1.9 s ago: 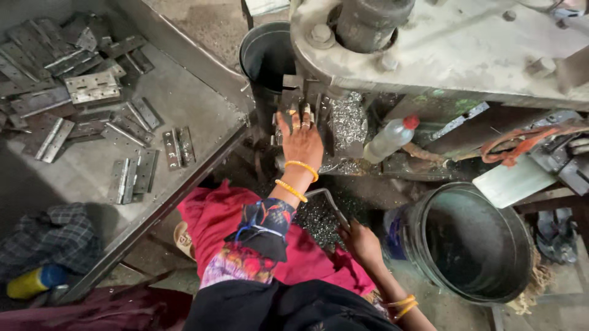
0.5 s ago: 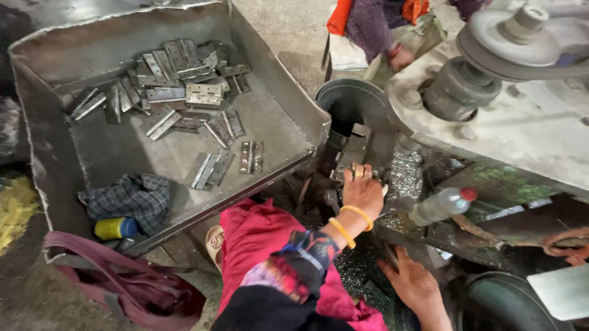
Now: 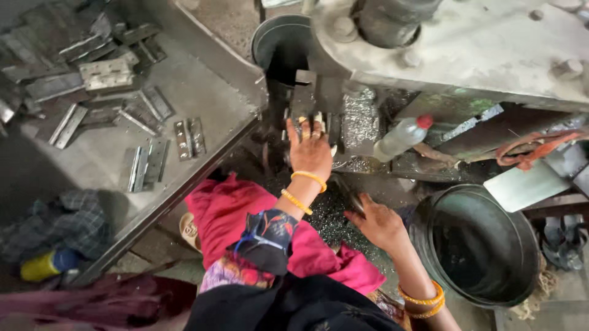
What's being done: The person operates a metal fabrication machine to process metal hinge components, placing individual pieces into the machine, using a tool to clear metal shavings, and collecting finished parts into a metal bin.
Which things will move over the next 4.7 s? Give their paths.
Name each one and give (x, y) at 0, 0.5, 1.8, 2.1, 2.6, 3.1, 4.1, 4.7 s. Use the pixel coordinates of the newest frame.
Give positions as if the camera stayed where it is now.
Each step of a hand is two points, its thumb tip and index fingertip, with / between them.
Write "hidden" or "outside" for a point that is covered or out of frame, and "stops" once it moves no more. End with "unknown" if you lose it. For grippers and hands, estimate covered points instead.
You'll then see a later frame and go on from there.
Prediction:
bent metal lever handle: (352, 198) (351, 207) (353, 207) (348, 203) (347, 212) (354, 201) (349, 194) (349, 193)
steel hinge: (315, 125) (316, 124) (318, 117) (317, 117) (323, 102) hidden hidden hidden
left hand: (335, 147)/(323, 128) (328, 145)/(323, 126) (325, 138)/(322, 123) (324, 135)/(323, 119) (326, 120)/(324, 108) (216, 151)/(193, 142) (200, 156)/(186, 139) (200, 152)/(181, 143)
right hand: (350, 214)/(368, 193) (357, 226)/(366, 222) (354, 225)/(363, 217) (353, 219)/(365, 216) (348, 219)/(361, 212) (356, 214)/(365, 202) (354, 204)/(364, 205) (355, 205)/(365, 206)

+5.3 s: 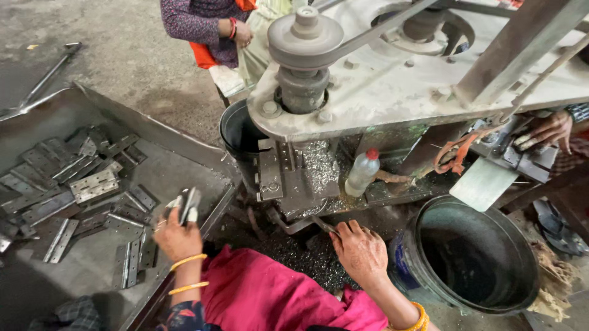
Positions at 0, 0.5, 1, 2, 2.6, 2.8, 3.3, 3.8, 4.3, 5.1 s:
bent metal lever handle: (324, 226) (327, 220) (328, 225) (333, 239) (330, 231) (335, 244) (336, 242) (338, 228) (326, 229) (334, 244)
steel hinge: (188, 205) (290, 181) (293, 187) (287, 171) (284, 162) (285, 157) (294, 206) (303, 185) (284, 174) (289, 174)
left hand: (195, 219)/(180, 205) (302, 196)/(292, 180) (297, 203)/(292, 194) (292, 184)/(289, 174) (292, 177)/(290, 165) (293, 167)/(290, 156) (302, 223)/(302, 211) (316, 194)/(307, 177) (299, 191)/(291, 177) (301, 188)/(290, 178)
right hand: (332, 234)/(343, 233) (331, 229)/(343, 222) (328, 247)/(341, 224) (341, 256)/(352, 244) (343, 253)/(347, 242) (341, 261)/(352, 257) (336, 233)/(346, 220) (342, 231)/(350, 223) (335, 235)/(344, 228) (339, 262)/(349, 256)

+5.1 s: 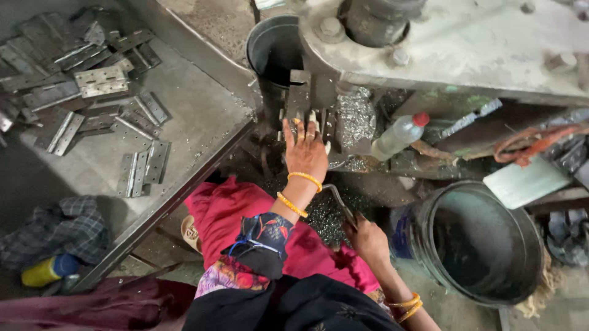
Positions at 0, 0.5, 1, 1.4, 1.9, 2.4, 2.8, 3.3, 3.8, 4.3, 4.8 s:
bent metal lever handle: (343, 207) (344, 199) (354, 198) (363, 200) (365, 208) (346, 191) (348, 190) (349, 190) (356, 187) (344, 207) (345, 208)
steel hinge: (312, 125) (278, 123) hidden hidden hidden hidden hidden hidden hidden hidden hidden
steel hinge: (133, 174) (133, 174) (171, 163) hidden hidden hidden hidden hidden hidden hidden hidden
steel hinge: (156, 162) (156, 162) (179, 157) hidden hidden hidden hidden hidden hidden hidden hidden
steel hinge: (151, 108) (151, 108) (151, 108) (164, 120) hidden hidden hidden hidden hidden hidden hidden
steel hinge: (134, 127) (134, 127) (134, 127) (155, 132) hidden hidden hidden hidden hidden hidden hidden
steel hinge: (62, 132) (62, 132) (62, 132) (62, 132) (34, 157) hidden hidden hidden hidden hidden hidden
dark steel hinge: (98, 120) (98, 120) (98, 120) (98, 120) (95, 153) (154, 156) hidden hidden hidden hidden hidden
left hand: (323, 143)/(313, 129) (294, 147)/(284, 129) (173, 162)/(157, 153) (153, 117)/(154, 108) (86, 146)/(33, 134) (156, 165)/(127, 153) (135, 198)/(115, 180) (193, 175)/(187, 157) (331, 166)/(318, 149) (325, 145)/(315, 130) (318, 138)/(315, 123)
right hand: (346, 225)/(357, 220) (353, 203)/(368, 190) (367, 192)/(375, 196) (377, 197)/(383, 195) (383, 197)/(386, 196) (363, 188)/(372, 187) (364, 191)/(371, 191) (362, 191)/(369, 194) (360, 193)/(370, 190) (350, 228)/(358, 225) (349, 224)/(358, 222)

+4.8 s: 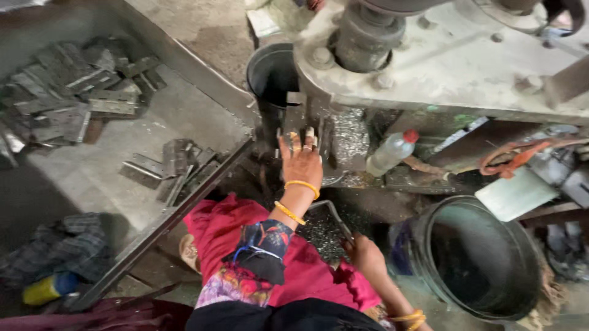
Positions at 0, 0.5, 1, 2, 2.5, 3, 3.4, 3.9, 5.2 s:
bent metal lever handle: (340, 223) (338, 220) (340, 215) (344, 212) (338, 215) (339, 221) (341, 219) (339, 216) (337, 225)
left hand: (312, 155)/(309, 141) (310, 151)/(308, 140) (315, 155)/(308, 136) (316, 177)/(311, 168) (317, 167)/(309, 148) (311, 164)/(307, 151) (312, 162)/(309, 149) (311, 162)/(307, 149) (306, 152)/(303, 141)
right hand: (344, 240)/(353, 237) (344, 238)/(354, 233) (350, 233)/(366, 214) (348, 215)/(359, 204) (345, 224)/(358, 208) (345, 239)/(357, 238) (344, 239)/(355, 236) (340, 234)/(353, 229) (342, 243)/(350, 238)

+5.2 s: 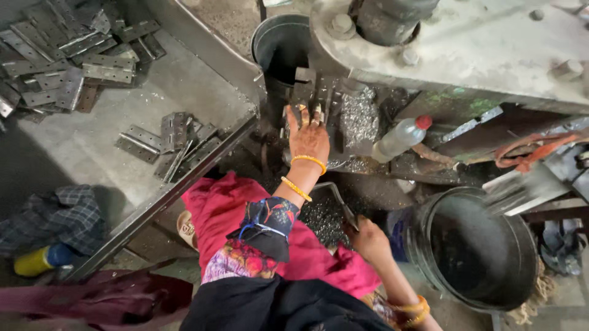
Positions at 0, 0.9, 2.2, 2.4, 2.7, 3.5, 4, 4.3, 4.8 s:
bent metal lever handle: (345, 208) (348, 195) (353, 190) (350, 189) (343, 194) (346, 202) (343, 200) (346, 212) (346, 208)
steel hinge: (174, 131) (173, 135) (326, 138) (323, 134) (319, 123) (318, 122) (318, 119) (320, 114) (320, 101)
left hand: (321, 131)/(319, 119) (189, 134)/(170, 123) (344, 167)/(332, 144) (338, 155)/(322, 139) (325, 141)/(317, 128) (321, 137)/(318, 126) (320, 132)/(318, 120) (321, 126)/(321, 112) (322, 119)/(322, 100)
right hand: (349, 226)/(358, 222) (359, 202)/(373, 191) (353, 204)/(370, 189) (346, 208)/(365, 187) (346, 216)/(361, 206) (347, 217)/(360, 210) (347, 218)/(361, 213) (345, 226)/(356, 224) (345, 223)/(356, 221)

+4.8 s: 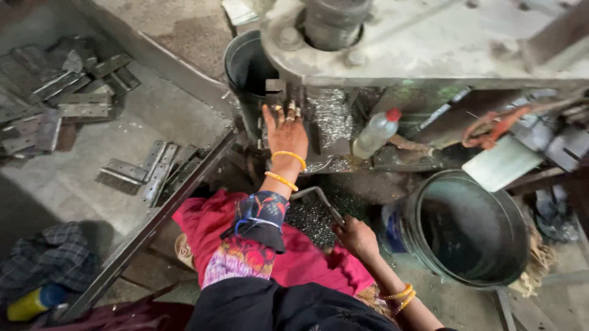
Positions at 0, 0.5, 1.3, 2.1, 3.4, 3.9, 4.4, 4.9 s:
bent metal lever handle: (332, 210) (327, 195) (331, 191) (335, 200) (334, 209) (335, 195) (335, 193) (324, 189)
steel hinge: (291, 110) (301, 163) (292, 138) (293, 129) (292, 121) hidden hidden hidden
steel hinge: (161, 173) (161, 173) (161, 173) (161, 173) (161, 173) (144, 167) (142, 137) (266, 135)
left hand: (295, 127)/(294, 109) (302, 174)/(303, 162) (303, 155)/(295, 146) (304, 147)/(297, 135) (296, 134)/(294, 123) (183, 172)/(164, 158) (155, 154)/(146, 151) (261, 158)/(262, 144)
right hand: (334, 225)/(344, 222) (335, 200)/(344, 196) (331, 213)/(347, 190) (341, 219)/(353, 212) (338, 227)/(351, 220) (341, 204)/(356, 196) (342, 204)/(356, 198) (332, 203)/(345, 197)

